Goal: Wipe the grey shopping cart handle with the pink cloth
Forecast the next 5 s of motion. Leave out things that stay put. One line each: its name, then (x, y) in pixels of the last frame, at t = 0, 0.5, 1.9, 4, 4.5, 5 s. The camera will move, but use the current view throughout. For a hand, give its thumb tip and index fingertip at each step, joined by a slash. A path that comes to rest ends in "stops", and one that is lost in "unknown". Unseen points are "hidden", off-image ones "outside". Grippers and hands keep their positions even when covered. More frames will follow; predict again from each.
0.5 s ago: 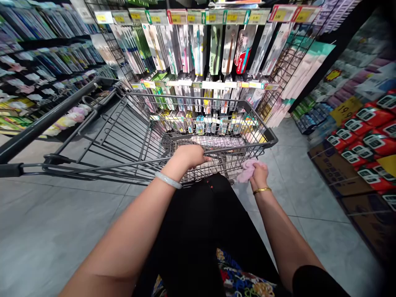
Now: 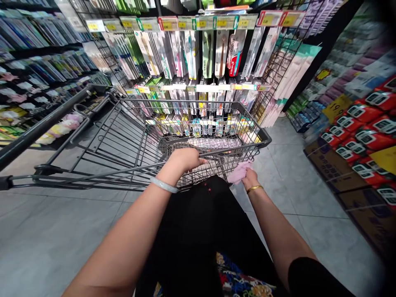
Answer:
pink cloth: (237, 172) (230, 173) (216, 170) (195, 173) (188, 173) (182, 173)
left hand: (209, 161)/(194, 168) (209, 161)/(194, 168) (206, 160)/(194, 165) (173, 151)/(159, 164) (177, 148)/(163, 161) (178, 147)/(164, 161)

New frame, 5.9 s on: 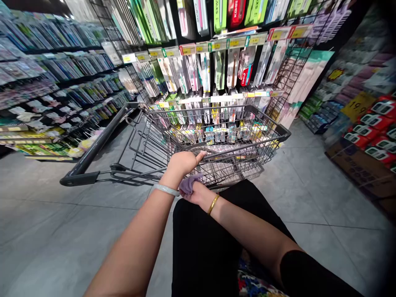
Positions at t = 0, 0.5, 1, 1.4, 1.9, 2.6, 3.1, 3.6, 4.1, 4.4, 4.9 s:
pink cloth: (196, 187) (188, 194) (157, 182) (158, 183) (153, 169) (161, 166) (164, 168) (185, 166) (231, 156) (207, 164) (219, 160)
grey wire shopping cart: (194, 146) (197, 152) (196, 152) (195, 150) (196, 152) (195, 153) (193, 156) (185, 153) (184, 154) stops
left hand: (207, 152)/(193, 165) (193, 204)/(189, 187) (162, 188)/(156, 180) (162, 186)/(158, 182) (150, 177)/(148, 170) (158, 170)/(160, 164) (149, 146)/(152, 141) (168, 158)/(166, 168) (167, 159)/(161, 173) (165, 158)/(159, 172) (164, 158)/(158, 172)

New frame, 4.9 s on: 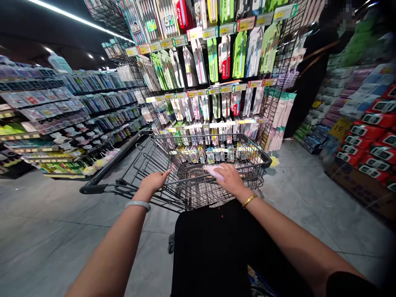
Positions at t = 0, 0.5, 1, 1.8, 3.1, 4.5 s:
pink cloth: (213, 172) (231, 170) (228, 171) (239, 168) (207, 187) (218, 175)
grey wire shopping cart: (187, 170) (186, 171) (184, 171) (181, 170) (169, 173) (176, 168)
left hand: (172, 170)/(165, 183) (168, 171)/(161, 182) (191, 166)/(187, 172) (199, 172)/(190, 182) (209, 194)/(201, 191) (208, 191)/(202, 190)
right hand: (220, 178)/(216, 171) (232, 173)/(230, 167) (231, 174)/(228, 169) (240, 171)/(235, 168) (214, 187)/(207, 186) (220, 173)/(220, 167)

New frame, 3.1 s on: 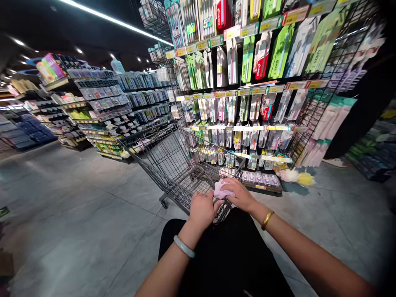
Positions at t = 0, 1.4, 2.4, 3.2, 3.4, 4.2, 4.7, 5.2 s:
pink cloth: (222, 191) (235, 181) hidden (236, 188) (234, 183) (227, 201) (221, 204) (219, 213)
grey wire shopping cart: (187, 169) (193, 165) (191, 161) (191, 161) (191, 160) (189, 165) (190, 166) (187, 170)
left hand: (222, 198)/(214, 193) (222, 195)/(216, 192) (220, 195)/(214, 192) (218, 194)/(213, 193) (217, 193)/(213, 194) (218, 191)/(213, 195) (219, 192)/(213, 194) (215, 193)/(214, 202)
right hand: (228, 192)/(221, 189) (237, 178)/(239, 173) unknown

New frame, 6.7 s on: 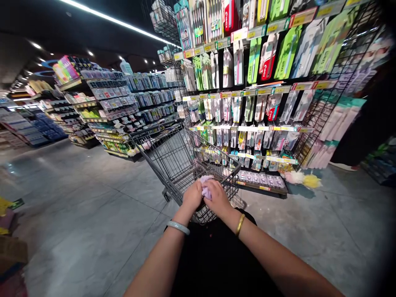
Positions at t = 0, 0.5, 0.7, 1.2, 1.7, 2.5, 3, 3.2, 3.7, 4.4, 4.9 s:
pink cloth: (206, 186) (194, 187) (209, 171) (179, 186) (188, 179) (178, 189) (175, 187) (179, 177) (167, 174) (158, 199) (157, 205)
grey wire shopping cart: (189, 167) (184, 168) (181, 169) (170, 171) (161, 178) (159, 173) (154, 172) (152, 176) (146, 178) (141, 177) (137, 176)
left hand: (200, 182)/(203, 185) (188, 185)/(187, 183) (183, 186)/(181, 184) (161, 191)/(160, 190) (150, 193)/(150, 193) (152, 188)/(152, 188) (170, 184)/(167, 193) (167, 186)/(164, 198) (153, 196)/(152, 209) (147, 194)/(150, 201) (154, 191)/(150, 206)
right hand: (209, 194)/(203, 187) (205, 193)/(197, 191) (214, 182)/(208, 177) (185, 193)/(178, 188) (192, 180)/(190, 180) (181, 187)/(180, 190) (180, 189)/(174, 190) (185, 184)/(178, 180) (173, 184)/(167, 183) (158, 207)/(154, 201) (155, 210)/(156, 200)

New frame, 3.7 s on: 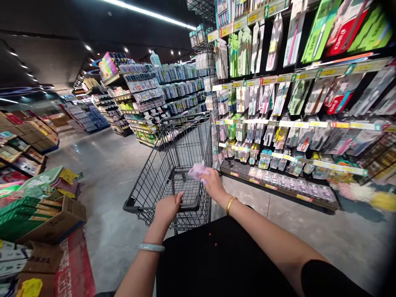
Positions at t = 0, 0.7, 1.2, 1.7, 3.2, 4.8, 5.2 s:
pink cloth: (197, 172) (188, 197) (185, 201) (190, 215) (186, 191) hidden (227, 187)
grey wire shopping cart: (176, 173) (171, 171) (167, 170) (169, 170) (169, 177) (202, 178) (201, 179)
left hand: (183, 193)/(182, 206) (178, 190)/(179, 197) (183, 188)/(179, 201) (184, 188)/(179, 194) (176, 193)/(172, 202) (184, 202)/(177, 210) (181, 203)/(175, 211)
right hand: (204, 183)/(198, 181) (188, 205)/(184, 198) (184, 206)/(185, 196) (190, 209)/(190, 207) (190, 193)/(190, 189) unknown

